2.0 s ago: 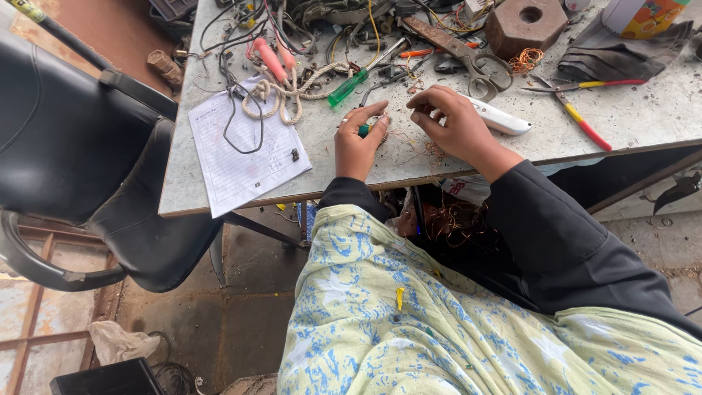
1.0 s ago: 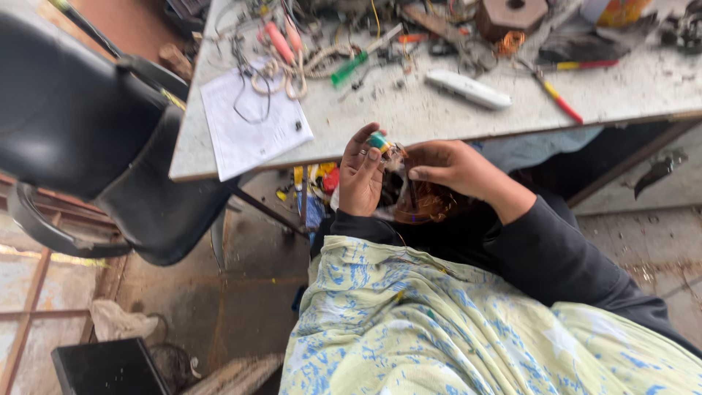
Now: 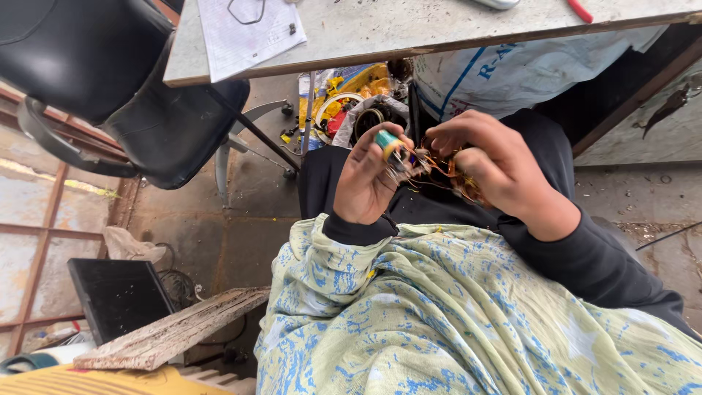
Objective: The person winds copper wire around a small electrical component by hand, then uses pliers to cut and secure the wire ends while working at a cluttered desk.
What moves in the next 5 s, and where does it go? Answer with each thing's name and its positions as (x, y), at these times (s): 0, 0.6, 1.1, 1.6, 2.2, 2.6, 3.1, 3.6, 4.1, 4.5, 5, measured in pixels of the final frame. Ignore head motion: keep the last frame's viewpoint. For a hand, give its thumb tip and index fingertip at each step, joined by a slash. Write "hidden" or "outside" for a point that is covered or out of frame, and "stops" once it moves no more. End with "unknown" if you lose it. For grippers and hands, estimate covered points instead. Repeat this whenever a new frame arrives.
small green and yellow electrical component: (392, 147) (416, 169) (406, 158) (414, 155) (407, 153) (412, 154) (390, 150) (401, 150) (401, 148) (418, 156) (425, 167)
tangled copper wire: (452, 176) (444, 170) (461, 198) (446, 160) (447, 169) (435, 179) (426, 176) (430, 177) (428, 186) (440, 181) (442, 184)
left hand: (370, 147)/(395, 128) (399, 171)/(414, 150) (386, 157)/(401, 140) (421, 173)/(407, 143) (408, 163)/(403, 142) (419, 168)/(401, 143) (392, 145)/(387, 144) (398, 163)/(406, 136) (401, 155)/(411, 137) (424, 172)/(428, 143) (433, 181)/(432, 158)
right hand: (449, 150)/(435, 134) (447, 167)/(443, 169) (464, 147)/(442, 134) (434, 172)/(433, 124) (428, 185)/(428, 122) (439, 159)/(424, 157) (431, 170)/(417, 152) (431, 154)/(431, 147) (444, 151)/(443, 151) (450, 153)/(444, 143) (457, 145)/(451, 144)

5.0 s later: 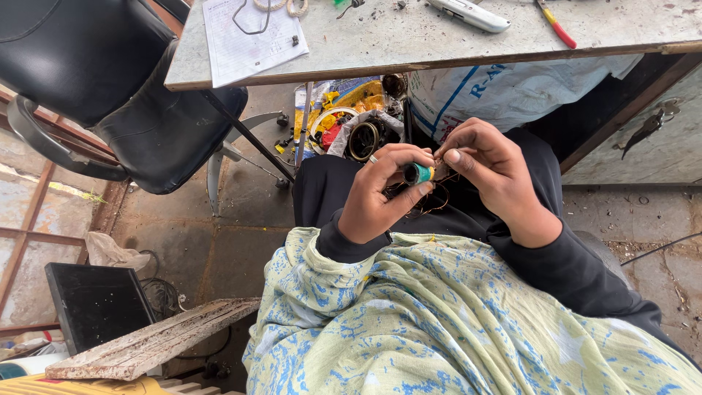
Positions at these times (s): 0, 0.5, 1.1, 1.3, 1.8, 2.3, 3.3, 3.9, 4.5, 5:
small green and yellow electrical component: (421, 173) (415, 169) (403, 160) (401, 160) (399, 166) (392, 168) (372, 149) (372, 149) (345, 144) (378, 144)
tangled copper wire: (437, 192) (431, 193) (431, 190) (425, 194) (429, 197) (413, 200) (425, 194) (420, 190) (395, 184) (422, 200)
left hand: (428, 187)/(428, 165) (416, 181)/(423, 153) (409, 173)/(406, 140) (403, 172)/(410, 142) (401, 181)/(405, 149) (392, 173)/(405, 159) (368, 153)/(376, 131) (366, 152)/(372, 126) (324, 136)/(341, 124) (360, 142)/(381, 120)
right hand: (451, 154)/(446, 154) (446, 162)/(440, 155) (440, 170)/(433, 151) (445, 164)/(434, 158) (429, 176)/(422, 167) (425, 181)/(417, 174) (428, 175)/(431, 165) (423, 184)/(422, 176) (404, 214)/(392, 199) (408, 176)/(400, 166)

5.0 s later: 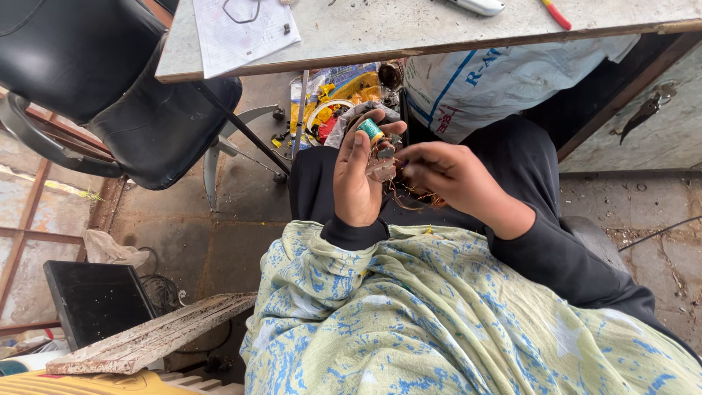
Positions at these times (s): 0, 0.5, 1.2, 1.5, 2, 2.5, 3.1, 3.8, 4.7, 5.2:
small green and yellow electrical component: (375, 137) (384, 143) (378, 141) (385, 142) (398, 148) (386, 144) (392, 136) (378, 129) (403, 152) (394, 142)
tangled copper wire: (420, 194) (416, 192) (414, 188) (421, 189) (422, 198) (423, 188) (433, 187) (425, 175) (432, 173) (424, 178)
left hand: (357, 135)/(378, 113) (383, 150)/(386, 127) (382, 142)/(377, 127) (380, 139)/(389, 132) (390, 148)/(402, 133) (382, 143)/(384, 128) (389, 140)/(387, 124) (381, 138)/(367, 122) (399, 148)/(402, 140) (391, 142)/(397, 122)
right hand: (406, 171)/(397, 160) (421, 173)/(414, 166) (413, 166)/(413, 159) (419, 159)/(420, 156) (410, 165)/(404, 160) (418, 155)/(405, 153) (424, 152)/(420, 150) (394, 175)/(413, 150) (431, 147)/(422, 143) (421, 155)/(417, 147)

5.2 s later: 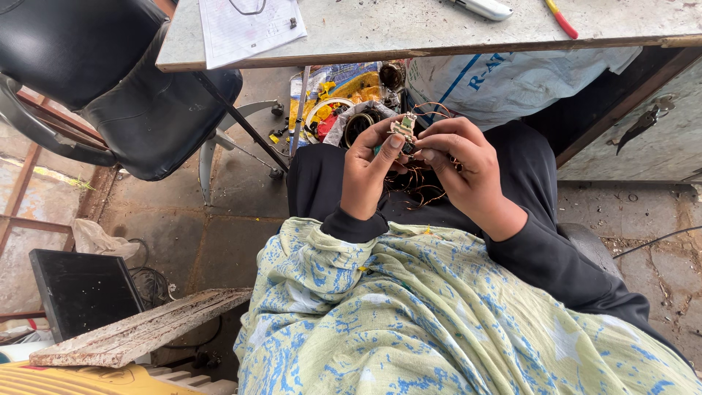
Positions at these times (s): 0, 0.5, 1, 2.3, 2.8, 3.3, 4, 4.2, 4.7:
small green and yellow electrical component: (398, 138) (400, 138) (405, 147) (396, 151) (394, 153) (385, 141) (425, 152) (413, 139) (400, 140)
left hand: (395, 138)/(402, 118) (399, 141)/(406, 119) (414, 152)/(417, 124) (410, 154)/(410, 134) (407, 157)/(406, 140) (394, 142)/(392, 124) (427, 166)/(424, 130) (406, 149)/(407, 123) (397, 149)/(401, 126)
right hand: (425, 152)/(422, 143) (423, 153)/(422, 147) (439, 139)/(434, 135) (432, 149)/(432, 148) (434, 140)/(433, 138) (429, 149)/(426, 147) (452, 128)/(445, 126) (452, 126)/(448, 122) (445, 132)/(428, 116)

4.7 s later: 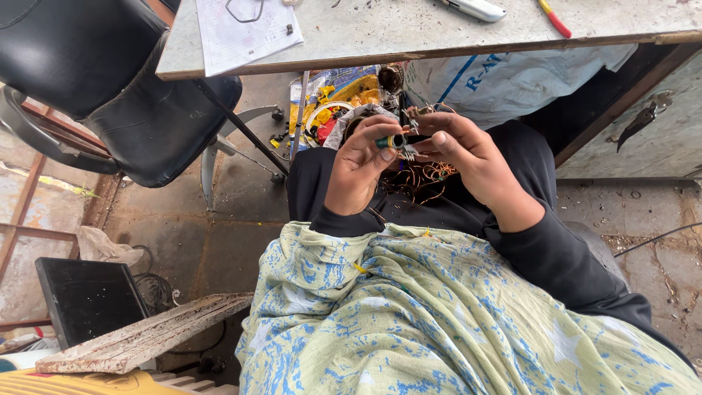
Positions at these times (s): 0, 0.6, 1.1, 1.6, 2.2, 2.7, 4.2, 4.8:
small green and yellow electrical component: (395, 143) (405, 155) (407, 144) (400, 140) (333, 122) (330, 132) (383, 149) (372, 158)
tangled copper wire: (424, 176) (431, 182) (436, 170) (419, 181) (399, 183) (389, 189) (422, 178) (419, 186)
left hand: (393, 152)/(396, 129) (394, 160)/(402, 139) (395, 153)/(407, 124) (386, 146)/(394, 122) (324, 131)/(327, 114) (315, 137)/(322, 119) (392, 150)/(394, 148) (383, 160)/(384, 150)
right hand: (440, 134)/(422, 118) (428, 152)/(424, 138) (423, 155)/(424, 137) (426, 151)/(425, 122) (398, 192)/(385, 168) (449, 112)/(465, 86) (421, 157)/(422, 145) (417, 167)/(414, 163)

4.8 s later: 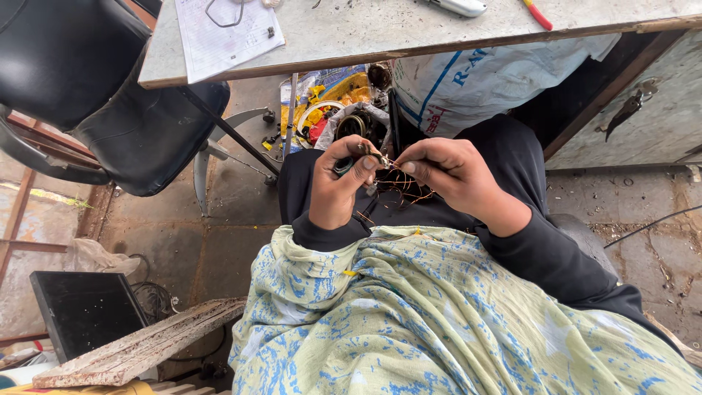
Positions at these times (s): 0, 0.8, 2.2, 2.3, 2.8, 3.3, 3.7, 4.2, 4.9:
small green and yellow electrical component: (360, 160) (371, 169) (365, 150) (367, 145) (357, 141) (355, 140) (347, 150) (332, 157) (342, 159)
tangled copper wire: (408, 187) (412, 184) (418, 181) (420, 172) (426, 153) (419, 154) (417, 145) (417, 126) (407, 131)
pliers with red and yellow handles: (536, 13) (536, 13) (536, 13) (536, 13) (524, 0) (538, 24) (551, 47) (381, 166) (372, 166)
left hand: (370, 161)/(372, 152) (384, 167)/(386, 163) (361, 153)/(367, 146) (362, 146)/(367, 140) (352, 143)/(357, 138) (350, 143)/(355, 136) (347, 148)/(350, 143) (336, 162)/(336, 153) (347, 164)/(338, 148)
right hand: (405, 167)/(402, 164) (422, 163)/(408, 151) (410, 144)/(402, 147) (418, 134)/(404, 137) (538, 29)/(549, 16) unknown

